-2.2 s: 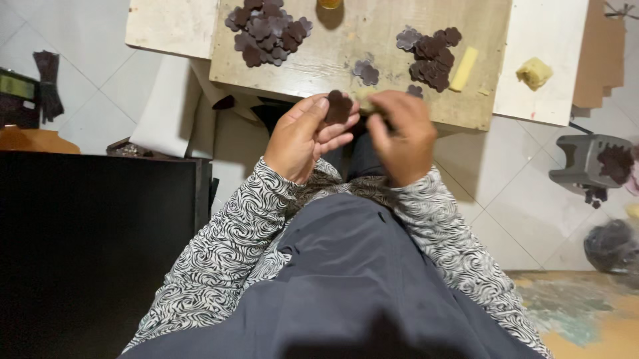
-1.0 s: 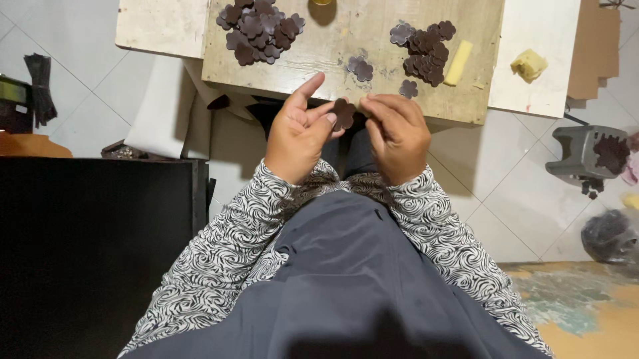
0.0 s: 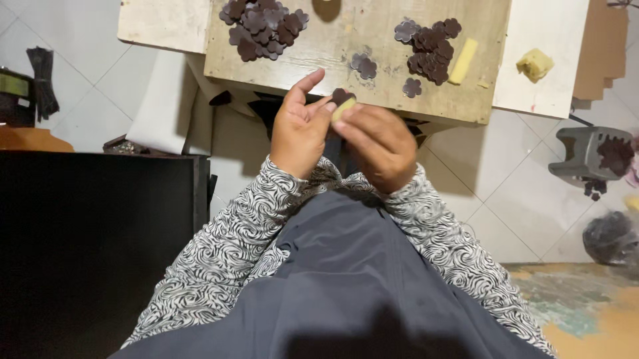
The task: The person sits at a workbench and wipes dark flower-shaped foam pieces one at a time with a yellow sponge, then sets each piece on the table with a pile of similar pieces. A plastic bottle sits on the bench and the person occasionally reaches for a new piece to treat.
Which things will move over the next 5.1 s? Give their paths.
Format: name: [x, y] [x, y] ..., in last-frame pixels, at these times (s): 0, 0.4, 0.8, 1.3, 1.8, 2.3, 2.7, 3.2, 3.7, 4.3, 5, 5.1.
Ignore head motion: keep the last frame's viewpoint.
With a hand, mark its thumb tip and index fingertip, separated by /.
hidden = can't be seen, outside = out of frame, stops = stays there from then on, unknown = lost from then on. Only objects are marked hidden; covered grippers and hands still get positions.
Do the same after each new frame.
small yellow sponge: [343, 110] [344, 107] [345, 98] [330, 101] [331, 102] [342, 114] [354, 86] outside outside outside hidden hidden
dark flower-shaped foam piece: [342, 99] [342, 97] [340, 119] [329, 121] [317, 114] [321, 115] [325, 116] [333, 129] [336, 130] [332, 125] [326, 122] [329, 120]
left hand: [330, 102]/[321, 67] [328, 102]/[318, 68] [331, 111]/[323, 76] [322, 116]/[310, 76] [307, 116]/[290, 75] [324, 125]/[291, 76] [320, 119]/[321, 112] [335, 126]/[336, 123] [338, 128]/[340, 124] [336, 120]/[340, 115] [335, 116]/[338, 109] [335, 116]/[342, 108]
right hand: [351, 132]/[346, 123] [353, 126]/[348, 118] [357, 122]/[352, 111] [340, 118]/[333, 104] [344, 116]/[338, 100] [344, 119]/[343, 109] [356, 87]/[355, 80] outside outside outside outside outside

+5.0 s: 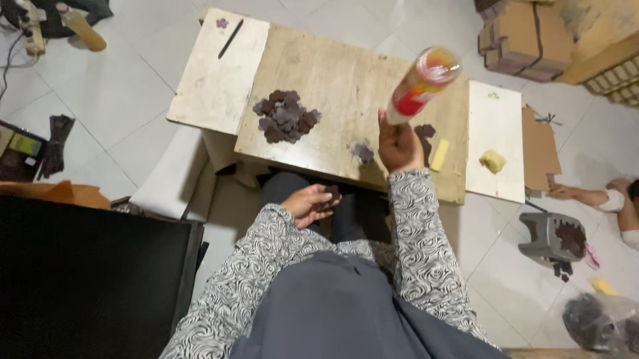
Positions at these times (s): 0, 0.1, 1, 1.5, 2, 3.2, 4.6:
small yellow sponge: hidden hidden hidden hidden [383, 128] hidden [332, 181]
plastic bottle with red label: [421, 86] [377, 97] [339, 101] [337, 102] [336, 108] stops
dark flower-shaped foam piece: [332, 193] [334, 192] [339, 194] [343, 196] [343, 196] hidden [326, 170]
left hand: [340, 189]/[342, 183] [340, 189]/[345, 183] [346, 189]/[348, 186] [351, 191]/[353, 187] [347, 189]/[350, 185] [331, 191]/[343, 176] [321, 186]/[331, 169]
right hand: [399, 97]/[385, 89] [402, 94]/[388, 89] [348, 72]/[347, 55] [344, 79]/[337, 70] [379, 122]/[377, 112] [345, 191]/[339, 183] [341, 194]/[342, 185]

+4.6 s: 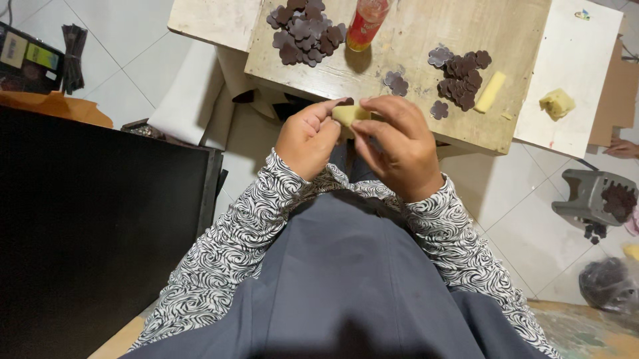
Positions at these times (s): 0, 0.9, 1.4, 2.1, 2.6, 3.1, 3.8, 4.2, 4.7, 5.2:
small yellow sponge: [349, 116] [340, 110] [345, 111] [349, 125] [362, 127] [348, 115] hidden hidden hidden [376, 115]
dark flower-shaped foam piece: [346, 103] hidden hidden [347, 108] hidden hidden [350, 119] [339, 112] [346, 119] [337, 112]
left hand: [338, 122]/[352, 102] [342, 127]/[355, 109] [339, 128]/[350, 112] [337, 115]/[350, 107] [344, 133]/[336, 94] [341, 123]/[355, 110] [336, 126]/[350, 112] [333, 120]/[353, 106] [334, 127]/[346, 108] [317, 119]/[327, 112]
right hand: [359, 133]/[361, 122] [352, 129]/[344, 116] [357, 127]/[350, 112] [351, 142]/[348, 134] [367, 133]/[362, 120] [364, 130]/[358, 110] [366, 120]/[362, 101] [356, 130]/[352, 112] [364, 123]/[358, 104] [383, 130]/[383, 110]

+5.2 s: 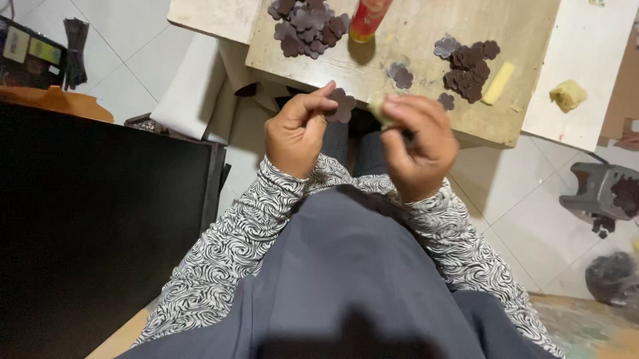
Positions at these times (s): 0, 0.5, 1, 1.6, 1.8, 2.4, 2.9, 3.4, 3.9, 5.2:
small yellow sponge: [379, 108] [346, 115] [389, 147] [403, 145] [404, 144] [407, 145] [410, 143] [440, 90] [412, 99] [378, 112]
dark flower-shaped foam piece: [339, 105] [326, 93] [316, 84] hidden hidden hidden hidden hidden hidden hidden
dark flower-shaped foam piece: [402, 77] [402, 77] [402, 77] [402, 77] [404, 76] [408, 68] [400, 66] [407, 102] [388, 108] [378, 98]
small dark flower-shaped foam piece: [396, 71] [396, 71] [396, 71] [396, 71] [399, 70] [407, 67] [415, 67] [426, 58] stops
left hand: [320, 112]/[329, 105] [339, 123]/[343, 120] [315, 76]/[312, 69] [366, 79]/[367, 58] [409, 80]/[402, 57] [405, 73]/[405, 46] [403, 56]/[394, 58] [397, 101]/[408, 96] [375, 111]/[391, 99] [359, 106]/[378, 91]
right hand: [387, 124]/[387, 103] [360, 131]/[355, 113] [388, 141]/[386, 130] [405, 135]/[403, 125] [406, 133]/[404, 121] [409, 131]/[409, 119] [413, 128]/[411, 117] [448, 103]/[452, 81] [417, 109]/[420, 88] [381, 132]/[375, 125]

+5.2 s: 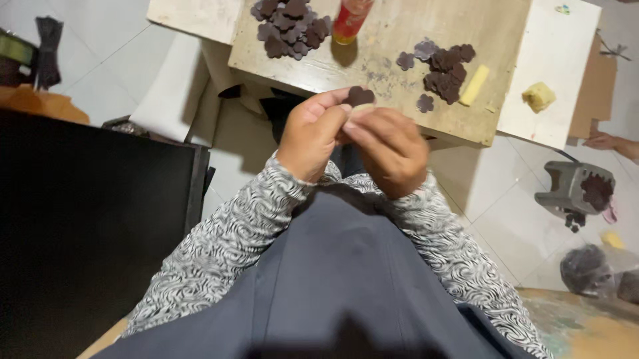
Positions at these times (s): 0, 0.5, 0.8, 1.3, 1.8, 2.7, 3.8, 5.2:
small yellow sponge: [360, 112] [368, 111] [362, 114] [373, 112] [354, 111] [370, 122] [378, 108] hidden
dark flower-shaped foam piece: [360, 98] [348, 110] [353, 113] [350, 112] [347, 101] [354, 109] [349, 113] [343, 111]
left hand: [342, 106]/[360, 92] [335, 112]/[352, 97] [341, 116]/[360, 102] [336, 115]/[353, 100] [336, 109]/[352, 94] [353, 119]/[367, 99] [333, 127]/[350, 112] [324, 105]/[346, 107]
right hand: [364, 132]/[358, 124] [370, 117]/[371, 107] [370, 120]/[371, 112] [375, 119]/[374, 105] [365, 126]/[365, 117] [380, 120]/[375, 107] [382, 111]/[381, 95] [355, 136]/[350, 131]

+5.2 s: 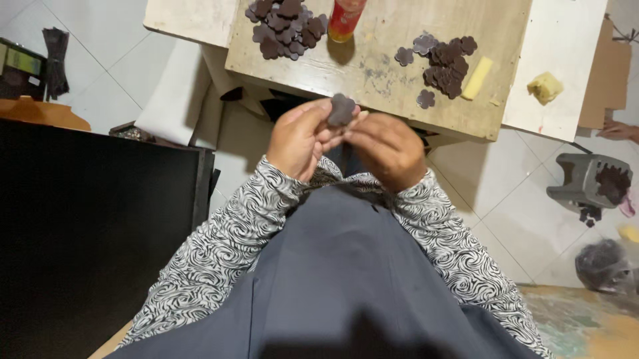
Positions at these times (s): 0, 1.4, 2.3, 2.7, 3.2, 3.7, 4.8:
small yellow sponge: hidden [346, 117] [368, 111] [363, 110] [374, 109] [347, 119] hidden
dark flower-shaped foam piece: [340, 110] hidden [346, 118] [346, 123] [345, 113] [348, 102] [343, 109]
left hand: [321, 104]/[344, 105] [340, 121]/[348, 117] [331, 117]/[326, 80] [333, 121]/[326, 84] [331, 113]/[323, 78] [335, 108]/[328, 76] [337, 106]/[352, 110]
right hand: [353, 135]/[348, 130] [364, 126]/[355, 111] [377, 119]/[375, 100] [368, 117]/[366, 103] [377, 119]/[377, 98] [359, 132]/[355, 127] [349, 134]/[343, 128]

